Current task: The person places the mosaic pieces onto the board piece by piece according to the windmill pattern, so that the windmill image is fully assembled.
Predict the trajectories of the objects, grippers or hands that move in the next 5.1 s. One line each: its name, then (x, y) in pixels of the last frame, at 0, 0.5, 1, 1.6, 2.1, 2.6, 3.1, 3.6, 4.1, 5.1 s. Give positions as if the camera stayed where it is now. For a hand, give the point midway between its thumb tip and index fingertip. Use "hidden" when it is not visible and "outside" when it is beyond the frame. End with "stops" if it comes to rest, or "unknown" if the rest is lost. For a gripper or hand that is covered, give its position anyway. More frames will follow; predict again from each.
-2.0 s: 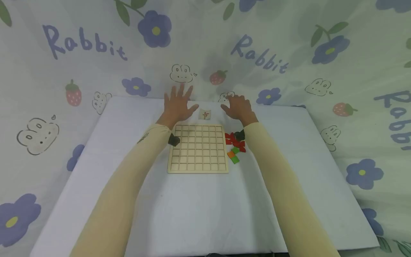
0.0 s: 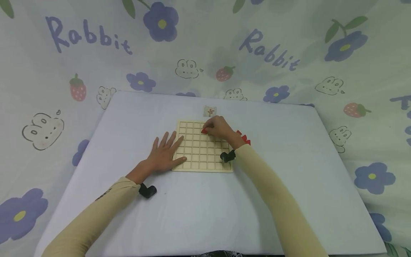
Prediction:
red quarter-circle mosaic piece: hidden hidden hidden hidden (243, 137) (233, 133) (208, 135) (205, 136) stops
right hand: (201, 129) (203, 130) (226, 128) (235, 131) (241, 138) (229, 136) (205, 135) (201, 137) (199, 138) (229, 140)

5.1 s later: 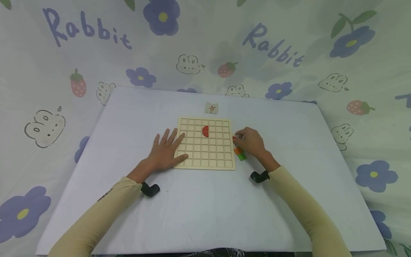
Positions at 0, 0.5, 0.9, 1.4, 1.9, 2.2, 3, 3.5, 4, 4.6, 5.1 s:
red quarter-circle mosaic piece: (235, 138) (236, 138) (223, 135) (214, 134) stops
red quarter-circle mosaic piece: hidden hidden hidden hidden hidden hidden hidden hidden hidden (250, 140) (241, 135)
right hand: (231, 138) (232, 139) (219, 135) (210, 134) (208, 133) (208, 134) (206, 136) (224, 131) (246, 137) (248, 140) (238, 134)

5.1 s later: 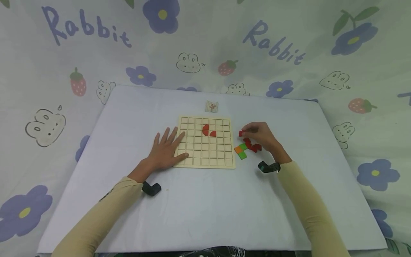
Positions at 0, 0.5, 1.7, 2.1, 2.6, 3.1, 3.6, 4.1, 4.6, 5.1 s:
red quarter-circle mosaic piece: (241, 133) (229, 129) (220, 138) stops
red quarter-circle mosaic piece: hidden hidden hidden hidden hidden hidden hidden (252, 142) (244, 133) (230, 134)
right hand: (239, 133) (225, 128) (232, 141) (239, 151) (247, 151) (249, 151) (249, 149) (248, 145) (238, 134) (223, 134)

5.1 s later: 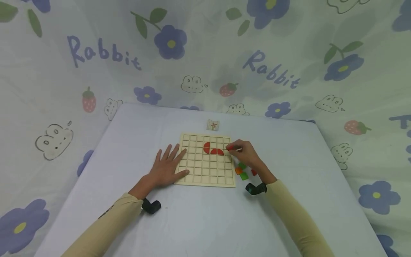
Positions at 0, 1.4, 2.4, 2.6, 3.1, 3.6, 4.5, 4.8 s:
red quarter-circle mosaic piece: (230, 150) (211, 158) stops
red quarter-circle mosaic piece: (247, 163) (247, 163) (248, 164) (248, 164) (246, 163) (236, 163) (217, 163) (216, 163)
right hand: (224, 150) (205, 160) (236, 164) (240, 166) (240, 165) unknown

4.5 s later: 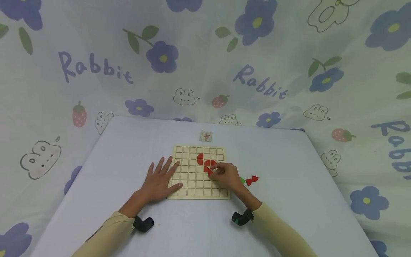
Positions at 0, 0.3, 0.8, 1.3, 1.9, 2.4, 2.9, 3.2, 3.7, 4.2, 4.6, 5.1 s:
red quarter-circle mosaic piece: (255, 178) (255, 178) (255, 178) (255, 178) (255, 178) (254, 177) (235, 162) (236, 162) (235, 163) (227, 161) (210, 166) (201, 167)
right hand: (206, 174) (204, 175) (204, 177) (203, 178) (231, 177) (250, 181) (239, 172) (232, 165) (230, 166) (222, 163) (204, 165) (197, 165)

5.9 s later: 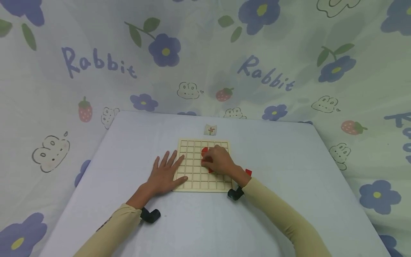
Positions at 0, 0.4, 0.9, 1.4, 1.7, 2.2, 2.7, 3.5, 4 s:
red quarter-circle mosaic piece: (249, 173) (249, 173) (248, 172) (248, 172) (250, 172) (242, 164) (211, 154) (200, 157) (194, 161)
right hand: (198, 165) (202, 162) (230, 167) (242, 173) (244, 174) (236, 168) (205, 157) (196, 156) (190, 156)

